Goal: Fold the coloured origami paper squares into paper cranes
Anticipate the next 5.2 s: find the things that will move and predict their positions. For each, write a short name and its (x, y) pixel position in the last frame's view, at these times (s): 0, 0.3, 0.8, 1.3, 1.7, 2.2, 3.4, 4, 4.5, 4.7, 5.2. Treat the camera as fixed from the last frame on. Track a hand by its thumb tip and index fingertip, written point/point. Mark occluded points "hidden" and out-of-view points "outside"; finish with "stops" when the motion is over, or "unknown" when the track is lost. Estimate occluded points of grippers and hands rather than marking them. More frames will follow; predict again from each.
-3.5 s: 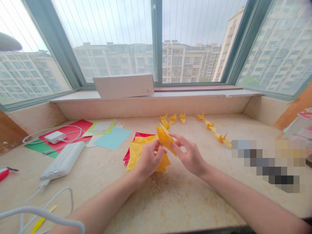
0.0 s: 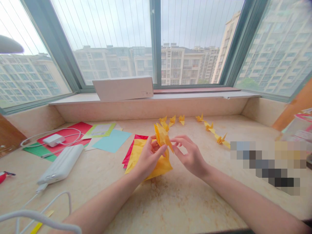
yellow origami paper (crane / creased sheet): (162, 136) (163, 136) (164, 135) (165, 135) (165, 137) (166, 137) (168, 140) (169, 140) (167, 142) (164, 143) (162, 142)
left hand: (167, 145)/(163, 139) (170, 149)/(165, 138) (166, 147)/(163, 136) (165, 146)/(162, 137) (164, 145)/(161, 138) (161, 145)/(160, 140) (163, 145)/(163, 144) (163, 144)/(161, 144) (171, 149)/(162, 150) (168, 147)/(161, 146) (164, 145)/(158, 142)
right hand: (174, 147)/(170, 142) (170, 150)/(168, 140) (174, 148)/(168, 142) (175, 149)/(168, 144) (173, 152)/(166, 148) (177, 145)/(172, 142) (174, 143)/(174, 138) (179, 140)/(174, 143) (175, 143)/(173, 144) (173, 147)/(169, 147) (173, 149)/(168, 148)

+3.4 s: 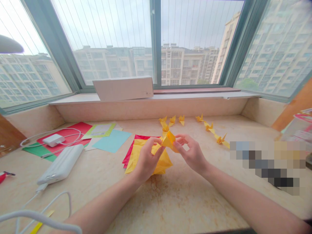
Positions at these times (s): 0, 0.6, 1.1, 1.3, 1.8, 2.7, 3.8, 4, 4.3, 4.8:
yellow origami paper (crane / creased sheet): (169, 140) (170, 140) (168, 142) (164, 143) (162, 142) (169, 148) (167, 146) (167, 143) (168, 145) (163, 141)
left hand: (163, 145)/(163, 144) (163, 144)/(161, 144) (171, 149)/(162, 150) (168, 147)/(161, 146) (164, 145)/(158, 142) (168, 150)/(167, 145) (162, 149)/(162, 146) (162, 149)/(161, 145) (162, 150)/(165, 146) (157, 143)/(160, 142)
right hand: (175, 143)/(174, 138) (179, 140)/(174, 143) (175, 143)/(173, 144) (173, 147)/(170, 147) (173, 149)/(168, 148) (174, 145)/(169, 138) (171, 150)/(169, 135) (171, 147)/(168, 140) (174, 143)/(171, 141) (179, 140)/(177, 137)

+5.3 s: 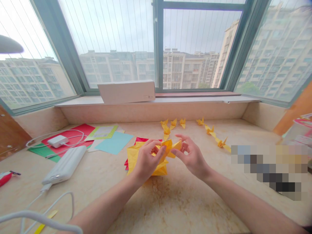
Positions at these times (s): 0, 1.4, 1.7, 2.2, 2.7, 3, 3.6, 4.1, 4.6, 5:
yellow origami paper (crane / creased sheet): (169, 148) (170, 145) (169, 143) (168, 142) (166, 146) (165, 142) (170, 151) (170, 145) (174, 162) (175, 162)
left hand: (166, 147)/(165, 147) (165, 148)/(164, 147) (164, 145)/(163, 148) (164, 144)/(163, 143) (166, 150)/(163, 147) (163, 146)/(162, 144) (164, 152)/(166, 148) (162, 148)/(163, 145) (168, 158)/(168, 154) (168, 159)/(168, 151)
right hand: (172, 150)/(175, 136) (174, 152)/(177, 129) (176, 149)/(177, 130) (180, 147)/(177, 149) (175, 156)/(170, 161) (176, 155)/(169, 157) (174, 147)/(170, 143) (179, 143)/(178, 137) (175, 154)/(168, 151) (179, 151)/(172, 147)

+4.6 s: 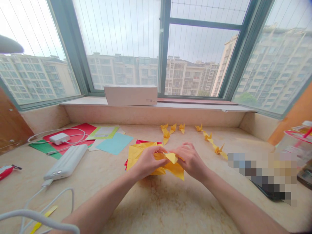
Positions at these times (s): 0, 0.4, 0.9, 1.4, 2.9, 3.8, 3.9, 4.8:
yellow origami paper (crane / creased sheet): (173, 164) (174, 165) (170, 160) (168, 162) (169, 162) (172, 165) (172, 164) (169, 159)
left hand: (168, 160)/(168, 156) (168, 161)/(168, 154) (168, 153)/(164, 144) (165, 151)/(164, 153) (170, 156)/(170, 157) (173, 157)/(172, 158) (172, 155)/(172, 157) (164, 146)/(167, 149)
right hand: (174, 157)/(168, 154) (178, 154)/(172, 150) (179, 150)/(174, 151) (179, 155)/(170, 151) (177, 157)/(171, 155) (178, 157)/(173, 152) (177, 156)/(173, 149) (180, 158)/(173, 155)

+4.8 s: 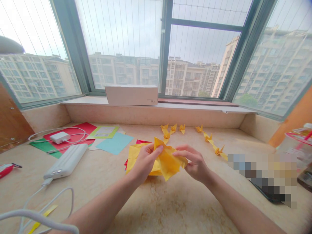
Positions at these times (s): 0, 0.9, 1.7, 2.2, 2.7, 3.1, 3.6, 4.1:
yellow origami paper (crane / creased sheet): (169, 160) (173, 156) (149, 163) stops
left hand: (165, 147)/(167, 150) (165, 146)/(165, 146) (131, 143)/(130, 140) (156, 161)/(156, 152) (158, 163)/(158, 154) stops
right hand: (180, 159)/(173, 156) (184, 141)/(180, 140) (181, 145)/(175, 142) outside unknown

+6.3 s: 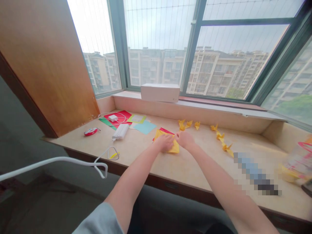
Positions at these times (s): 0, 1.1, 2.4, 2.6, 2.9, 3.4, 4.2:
yellow paper crane: (227, 148) (227, 148) (188, 136) (180, 133) (182, 129) (181, 131) (182, 133)
left hand: (175, 145)/(176, 141) (207, 143)/(199, 146) (180, 138)/(180, 135) (181, 137)/(180, 132) (179, 132)/(179, 130) (181, 132)/(180, 132) (181, 136)/(179, 136)
right hand: (162, 138)/(164, 137) (200, 133)/(202, 128) (194, 143)/(189, 139) (186, 141)/(181, 135) (184, 136)/(183, 128) (185, 137)/(184, 135) (184, 138)/(181, 138)

